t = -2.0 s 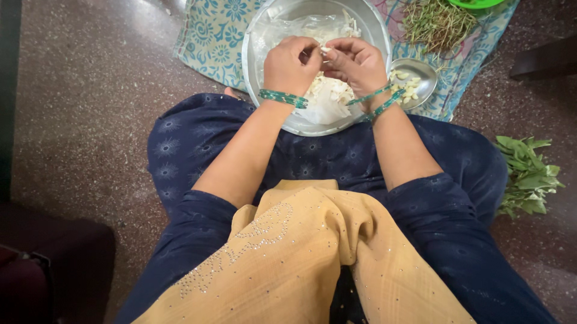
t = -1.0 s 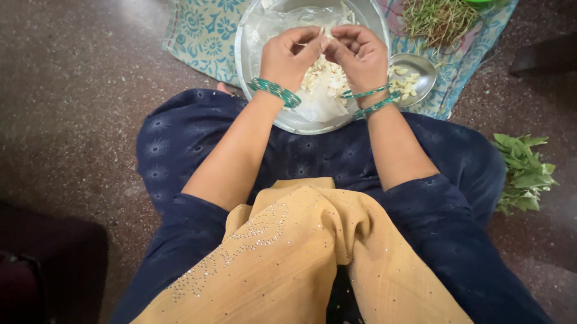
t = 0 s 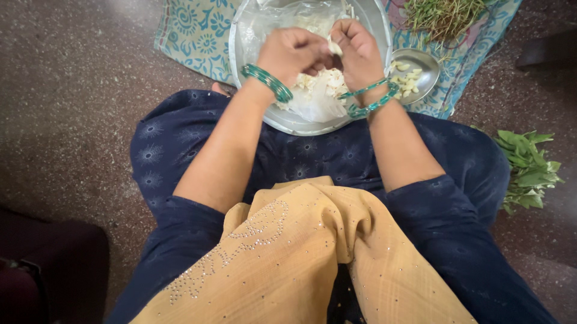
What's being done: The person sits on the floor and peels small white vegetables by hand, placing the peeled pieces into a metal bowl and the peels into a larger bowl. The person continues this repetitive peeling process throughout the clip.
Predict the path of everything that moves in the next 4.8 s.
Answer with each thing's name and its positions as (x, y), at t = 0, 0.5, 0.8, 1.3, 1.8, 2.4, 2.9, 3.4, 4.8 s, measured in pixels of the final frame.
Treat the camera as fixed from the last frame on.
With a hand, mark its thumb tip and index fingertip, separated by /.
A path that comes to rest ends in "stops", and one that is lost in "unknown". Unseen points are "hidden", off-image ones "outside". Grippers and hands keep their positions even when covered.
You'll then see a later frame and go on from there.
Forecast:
small white garlic clove: (334, 48) (317, 26) (327, 28) (328, 29) (328, 35) (330, 49) (372, 40) (410, 31) hidden
left hand: (325, 46)/(326, 49) (311, 29)/(316, 25) (314, 31)/(321, 33) (317, 32)/(322, 33) (320, 38)/(319, 32) (317, 49)/(324, 45) (288, 20)/(293, 16) (304, 52)/(288, 51) (289, 34)/(284, 34)
right hand: (334, 36)/(332, 37) (327, 45)/(336, 34) (339, 33)/(337, 25) (336, 35)/(330, 31) (339, 28)/(335, 27) (344, 44)/(339, 39) (409, 1)/outside (421, 29)/(420, 32) (338, 32)/(339, 34)

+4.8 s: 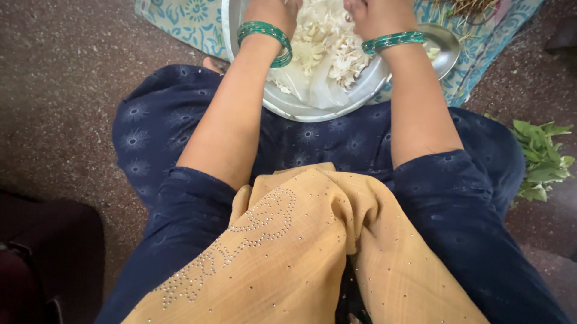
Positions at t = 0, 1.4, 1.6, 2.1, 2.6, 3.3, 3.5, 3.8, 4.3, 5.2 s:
left hand: (297, 2)/(290, 2) (329, 15)/(317, 13) (325, 9)/(315, 11) (322, 11)/(320, 4) (325, 2)/(325, 9) (320, 6)/(314, 10) (311, 19)/(309, 19) (306, 26)/(305, 33) (308, 29)/(307, 37) (317, 17)/(321, 22)
right hand: (351, 1)/(351, 4) (331, 9)/(328, 2) (334, 6)/outside (339, 0)/outside outside (328, 4)/outside (325, 8)/(325, 6) (320, 32)/(314, 24) (318, 36)/(315, 34) (332, 27)/(329, 38)

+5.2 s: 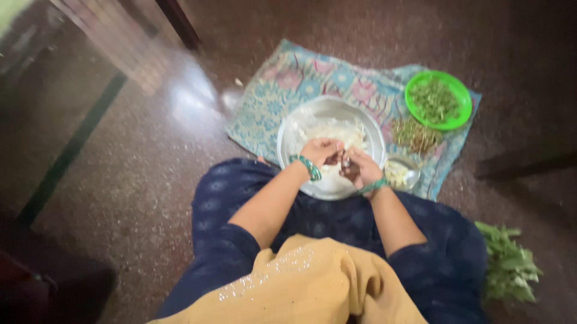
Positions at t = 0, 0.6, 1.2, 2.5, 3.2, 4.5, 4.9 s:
small white garlic clove: hidden (341, 152) (339, 147) (345, 153) hidden (355, 143) (349, 145)
left hand: (340, 144)/(343, 148) (341, 150)/(339, 152) (338, 151)/(338, 147) (331, 150)/(332, 150) (337, 149)/(339, 149) (336, 132)/(332, 143) (344, 143)/(344, 143)
right hand: (351, 152)/(349, 159) (344, 155)/(343, 151) (347, 151)/(348, 147) (349, 155)/(350, 147) (350, 153)/(356, 147) (360, 145)/(368, 136) (353, 148)/(363, 137)

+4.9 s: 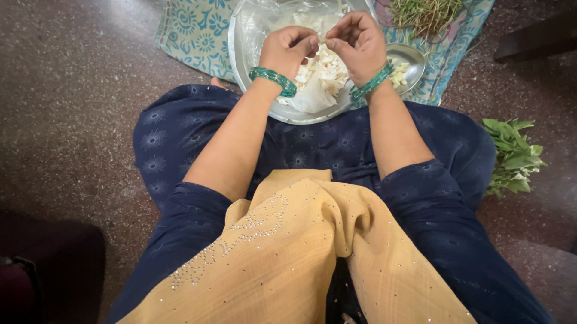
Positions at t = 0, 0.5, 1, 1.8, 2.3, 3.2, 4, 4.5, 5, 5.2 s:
small white garlic clove: (322, 40) (324, 41) (312, 31) (326, 44) hidden hidden hidden hidden hidden hidden
left hand: (315, 39)/(315, 39) (319, 41)/(315, 40) (313, 40)/(310, 35) (302, 40)/(308, 37) (300, 51)/(292, 45) (293, 76)/(299, 68) (317, 39)/(310, 38) (293, 29)/(294, 29) (303, 38)/(304, 34) (320, 41)/(312, 39)
right hand: (329, 43)/(340, 25) (332, 44)/(343, 22) (336, 33)/(340, 24) (332, 45)/(342, 23) (407, 53)/(404, 45) (320, 62)/(314, 52) (325, 40)/(325, 36) (336, 26)/(340, 24) (328, 58)/(334, 51) (322, 44)/(328, 41)

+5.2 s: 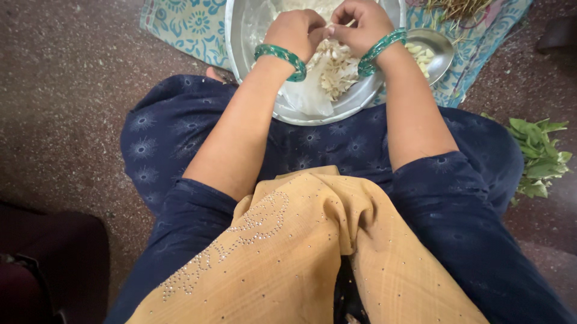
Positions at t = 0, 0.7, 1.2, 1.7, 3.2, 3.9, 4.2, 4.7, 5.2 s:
small white garlic clove: (327, 28) (321, 19) outside outside outside hidden hidden hidden hidden
left hand: (327, 29)/(319, 26) (318, 17)/(318, 31) (321, 7)/(323, 2) outside outside/(321, 2) (301, 27)/(305, 23) (321, 19)/(323, 8) (328, 5)/(321, 2) outside/(328, 3)
right hand: (329, 32)/(335, 29) (330, 25)/(330, 23) outside/(338, 16) (337, 1)/outside outside (414, 41)/(422, 38) (369, 19)/(362, 5) (339, 6)/(337, 2) (340, 4)/(337, 1)

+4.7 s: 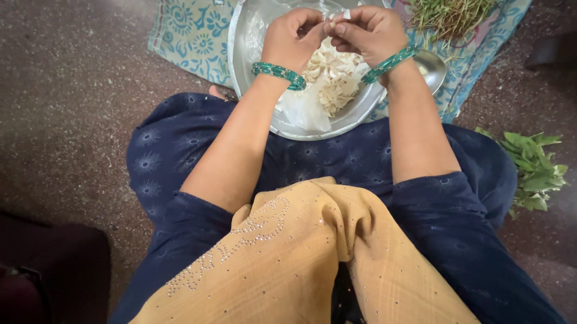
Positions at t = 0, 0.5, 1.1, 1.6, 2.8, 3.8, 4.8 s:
small white garlic clove: (327, 22) (329, 27) (332, 20) (334, 20) (337, 15) (332, 25) hidden
left hand: (328, 26)/(322, 23) (326, 20)/(328, 24) (327, 16)/(325, 23) (322, 13)/(327, 22) (331, 20)/(329, 13) (331, 23)/(332, 32) (302, 34)/(306, 29)
right hand: (338, 27)/(337, 23) (339, 25)/(337, 22) (337, 21)/(334, 23) (350, 11)/(343, 14) (339, 19)/(346, 13) (343, 26)/(342, 18) (415, 45)/(416, 37)

